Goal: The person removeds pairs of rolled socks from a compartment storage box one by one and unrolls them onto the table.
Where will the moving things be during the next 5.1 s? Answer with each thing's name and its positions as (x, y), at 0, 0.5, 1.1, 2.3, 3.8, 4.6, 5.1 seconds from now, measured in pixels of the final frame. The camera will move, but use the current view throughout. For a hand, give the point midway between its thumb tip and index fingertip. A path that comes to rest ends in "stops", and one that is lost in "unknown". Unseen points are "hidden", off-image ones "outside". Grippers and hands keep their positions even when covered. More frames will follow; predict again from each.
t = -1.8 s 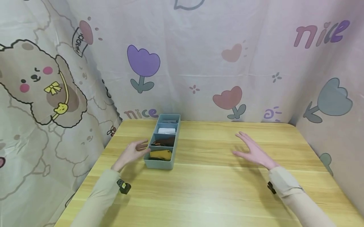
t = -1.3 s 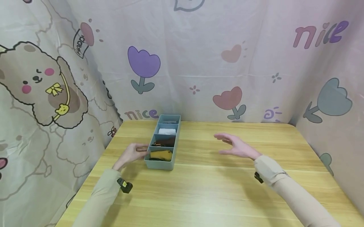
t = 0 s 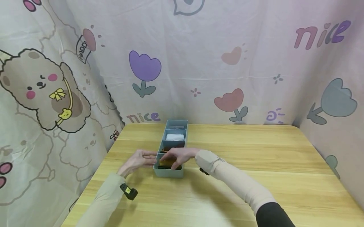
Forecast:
yellow sock with striped cuff: (168, 163) (167, 163) (166, 163) (181, 153) (209, 159) (208, 163) (208, 163)
left hand: (153, 159) (153, 159) (152, 159) (149, 159) (200, 161) (202, 172) (201, 172)
right hand: (162, 167) (160, 168) (160, 168) (178, 154) (209, 162) stops

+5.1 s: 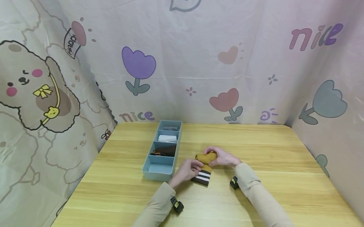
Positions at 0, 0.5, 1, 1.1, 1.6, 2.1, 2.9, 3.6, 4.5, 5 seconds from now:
yellow sock with striped cuff: (205, 165) (205, 163) (205, 163) (205, 162) (206, 162) (206, 160) (207, 160) (207, 158) stops
right hand: (204, 162) (202, 155) (202, 154) (201, 152) (202, 150) (202, 146) (203, 144) (204, 140) stops

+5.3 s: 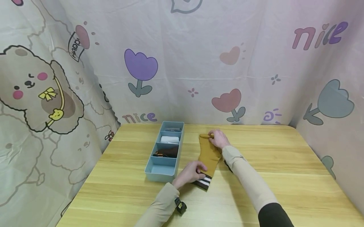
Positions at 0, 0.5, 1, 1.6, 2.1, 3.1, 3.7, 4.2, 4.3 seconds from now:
yellow sock with striped cuff: (210, 157) (210, 156) (210, 156) (209, 157) (210, 158) (213, 155) (216, 157) stops
left hand: (202, 177) (202, 176) (202, 176) (201, 174) (198, 172) (192, 159) (197, 153) (204, 147) (207, 146)
right hand: (206, 138) (205, 131) (204, 136) (203, 138) (211, 141) (227, 151) (232, 163) (234, 166) (233, 167)

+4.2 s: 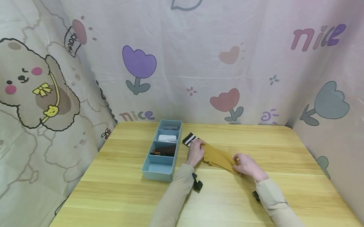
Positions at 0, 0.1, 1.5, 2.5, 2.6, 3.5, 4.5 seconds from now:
yellow sock with striped cuff: (215, 157) (216, 157) (211, 156) (208, 158) (209, 157) (216, 151) (227, 154)
left hand: (201, 146) (205, 145) (197, 141) (193, 140) (193, 140) (201, 132) (212, 141)
right hand: (231, 166) (231, 167) (223, 173) (220, 177) (219, 177) (224, 165) (240, 167)

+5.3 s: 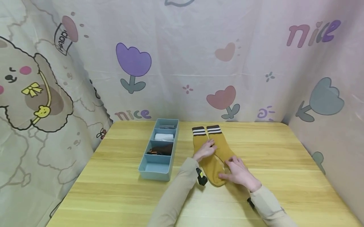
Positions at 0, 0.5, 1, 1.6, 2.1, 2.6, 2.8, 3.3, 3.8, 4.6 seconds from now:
yellow sock with striped cuff: (224, 150) (228, 149) (232, 148) (238, 149) (246, 147) (247, 147) (250, 147) (252, 147) stops
yellow sock with striped cuff: (209, 162) (215, 161) (219, 162) (225, 161) (235, 160) (237, 159) (239, 159) (240, 158) (236, 155) (237, 155)
left hand: (213, 145) (216, 142) (221, 144) (227, 146) (235, 147) (239, 148) (242, 148) (241, 147) (230, 145) (227, 153)
right hand: (219, 172) (226, 170) (231, 169) (237, 169) (246, 169) (246, 168) (248, 168) (251, 168) (251, 164) (255, 168)

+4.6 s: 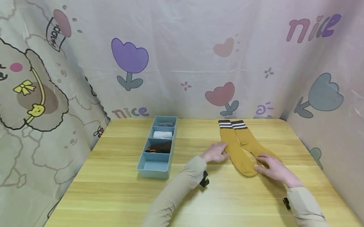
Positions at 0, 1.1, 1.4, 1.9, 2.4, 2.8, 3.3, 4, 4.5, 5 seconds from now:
yellow sock with striped cuff: (253, 146) (251, 140) (252, 138) (250, 136) (256, 143) stops
left hand: (226, 150) (230, 154) (231, 151) (230, 149) (210, 143) (163, 141) (142, 146) (141, 151) stops
right hand: (254, 165) (241, 147) (241, 147) (239, 144) (232, 142) (216, 141) (179, 143) (153, 148) (149, 151) (149, 154)

